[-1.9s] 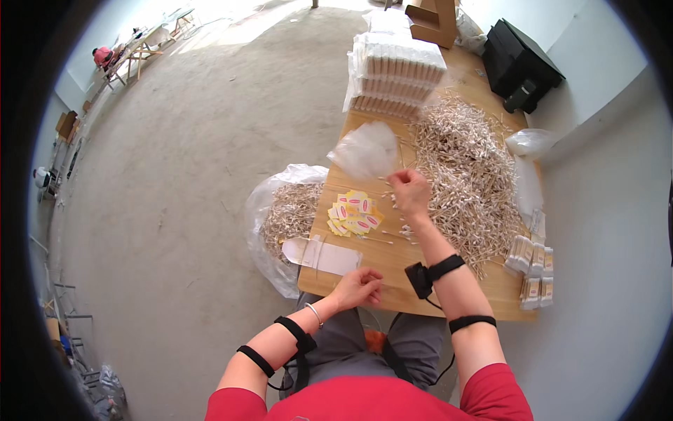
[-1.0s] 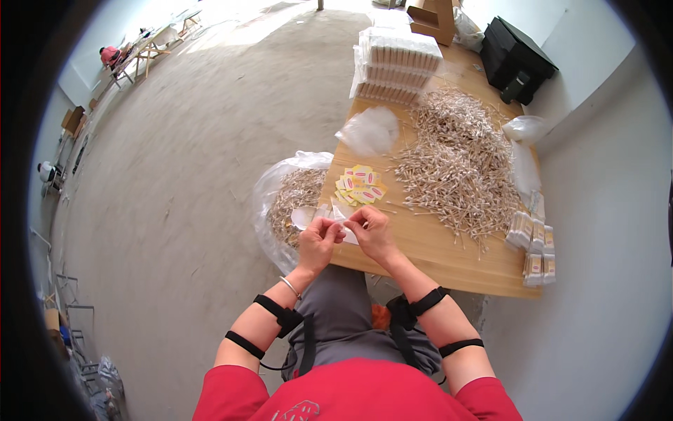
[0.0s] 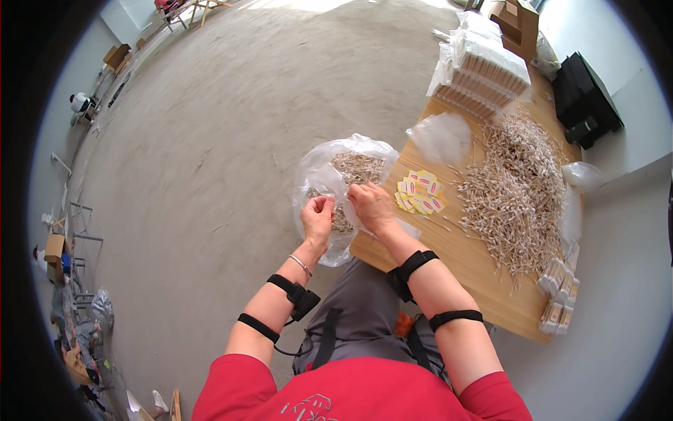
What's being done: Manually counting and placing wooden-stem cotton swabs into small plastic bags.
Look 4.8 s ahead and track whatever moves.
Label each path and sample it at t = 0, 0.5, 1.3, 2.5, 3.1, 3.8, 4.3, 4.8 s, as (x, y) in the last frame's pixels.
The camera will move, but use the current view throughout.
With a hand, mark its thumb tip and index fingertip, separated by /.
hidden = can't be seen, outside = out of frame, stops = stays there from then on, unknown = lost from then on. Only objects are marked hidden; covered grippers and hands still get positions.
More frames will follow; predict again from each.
small clear plastic bag: (334, 189) (336, 204) (343, 202) (354, 210) stops
left hand: (333, 196)/(332, 200) (352, 216)/(351, 219) (354, 215)/(355, 223) (421, 246)/(433, 221) (438, 243)/(451, 232) (437, 251)/(441, 245) (440, 251)/(450, 237) (439, 255)/(448, 244)
right hand: (352, 195)/(352, 196) (361, 202)/(360, 199) (364, 200)/(365, 202) (455, 236)/(470, 223) (454, 243)/(466, 227) (461, 237)/(462, 223) (472, 262)/(480, 256) (467, 249)/(471, 248)

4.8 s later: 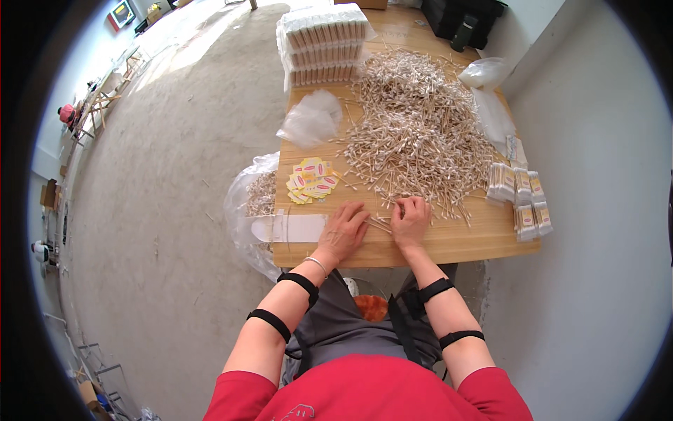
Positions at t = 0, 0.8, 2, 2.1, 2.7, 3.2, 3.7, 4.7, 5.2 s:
bunch of wooden cotton swabs: (379, 222) (374, 223) (370, 222) (371, 225) (363, 220) (360, 219) (359, 219) (361, 227) (366, 228)
left hand: (365, 225)/(368, 211) (370, 234)/(368, 214) (364, 226)/(364, 222) (364, 230)/(365, 219) (363, 228)/(358, 201) (347, 208)/(351, 200) (347, 206)/(348, 208) (360, 231)/(359, 210) (364, 234)/(365, 222)
right hand: (393, 205)/(396, 202) (386, 228)/(387, 217) (417, 217)/(416, 214) (409, 213)/(409, 210) (377, 219)/(373, 206) (370, 223)/(372, 219) (372, 217)/(374, 215) (370, 224)/(368, 215) (377, 206)/(380, 203)

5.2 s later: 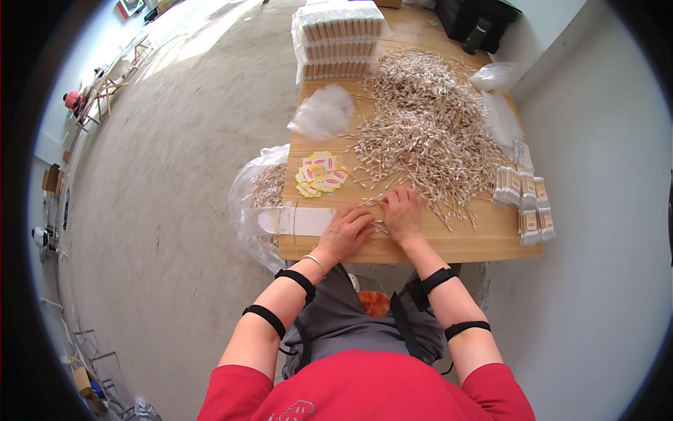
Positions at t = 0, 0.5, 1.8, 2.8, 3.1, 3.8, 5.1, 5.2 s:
bunch of wooden cotton swabs: (373, 224) (377, 224) (373, 222) (358, 218) (362, 216) (358, 218) stops
left hand: (371, 230)/(372, 218) (371, 227)/(366, 202) (370, 228)/(370, 210) (342, 203)/(347, 191) (337, 202)/(341, 191) (347, 203)/(350, 190) (342, 200)/(345, 188) (342, 200)/(346, 189)
right hand: (385, 203)/(388, 199) (398, 202)/(398, 195) (386, 209)/(388, 196) (355, 237)/(370, 200) (362, 229)/(378, 196) (368, 202)/(369, 186) (362, 217)/(374, 192) (354, 229)/(370, 200)

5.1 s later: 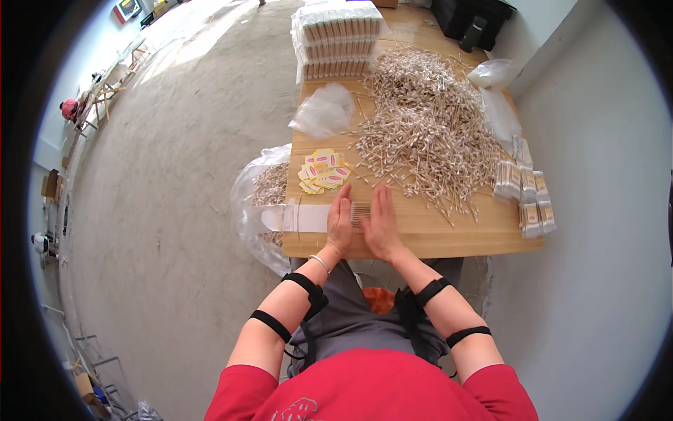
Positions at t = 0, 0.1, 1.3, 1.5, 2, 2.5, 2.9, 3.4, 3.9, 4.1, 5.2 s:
left hand: (344, 196)/(346, 184) (344, 197)/(347, 186) (345, 199)/(349, 188) (343, 198)/(349, 189) (342, 205)/(345, 194) (359, 253)/(357, 227) (364, 253)/(358, 222) (363, 249)/(355, 220) (365, 245)/(356, 215) (365, 242)/(355, 212) (341, 231)/(343, 223)
right hand: (363, 213)/(375, 188) (356, 225)/(371, 196) (354, 235)/(374, 201) (353, 233)/(374, 200) (349, 239)/(366, 202) (352, 242)/(368, 201) unknown

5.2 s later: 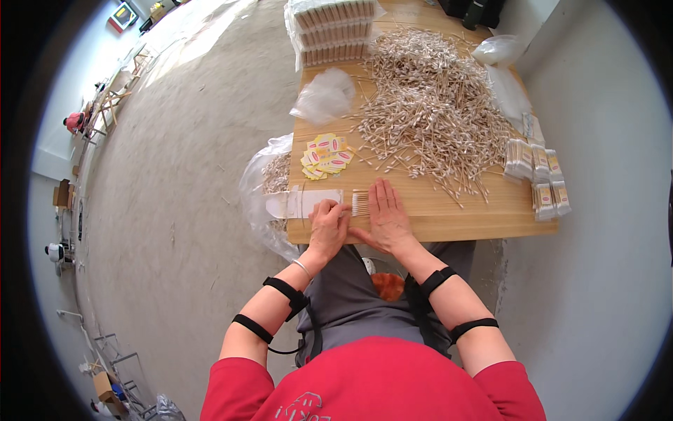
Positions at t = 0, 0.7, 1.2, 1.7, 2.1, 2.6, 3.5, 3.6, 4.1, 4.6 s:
small clear plastic bag: (279, 205) (279, 205) (279, 205) (281, 206) (283, 204) (280, 207) (296, 209) stops
bunch of wooden cotton swabs: (362, 203) (360, 207) (329, 201) (313, 205) (301, 206) (287, 208) (298, 208) stops
yellow and pink label card: hidden hidden hidden hidden hidden hidden hidden hidden (347, 152) (308, 199)
left hand: (347, 217)/(349, 209) (352, 192)/(349, 176) (316, 182)/(320, 170) (288, 219)/(290, 190) (292, 221)/(295, 192) (281, 210)/(265, 182) (287, 196)/(288, 203) stops
right hand: (352, 230)/(374, 185) (357, 229)/(371, 191) (325, 219)/(339, 186) (308, 224)/(325, 188) unknown

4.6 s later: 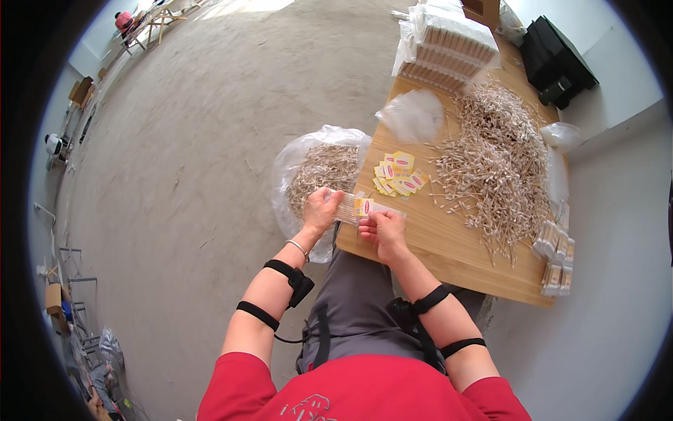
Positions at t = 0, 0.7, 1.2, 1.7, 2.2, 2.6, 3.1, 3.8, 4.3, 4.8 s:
yellow and pink label card: (365, 207) (350, 208) (345, 208) stops
left hand: (341, 191)/(336, 198) (340, 192)/(335, 199) (337, 192)/(328, 193) (431, 216)/(438, 193) (442, 209)/(443, 205) (422, 224)/(425, 215) (423, 225)/(425, 217) (413, 227)/(415, 213) (415, 230)/(416, 221) (418, 232)/(419, 226)
right hand: (369, 211)/(367, 214) (352, 212)/(352, 219) (429, 196)/(434, 193) (454, 242)/(458, 237) (458, 235)/(462, 232) (453, 236)/(461, 230) (444, 232)/(460, 216) (446, 235)/(452, 217) (449, 239)/(449, 229) (452, 236)/(453, 231)

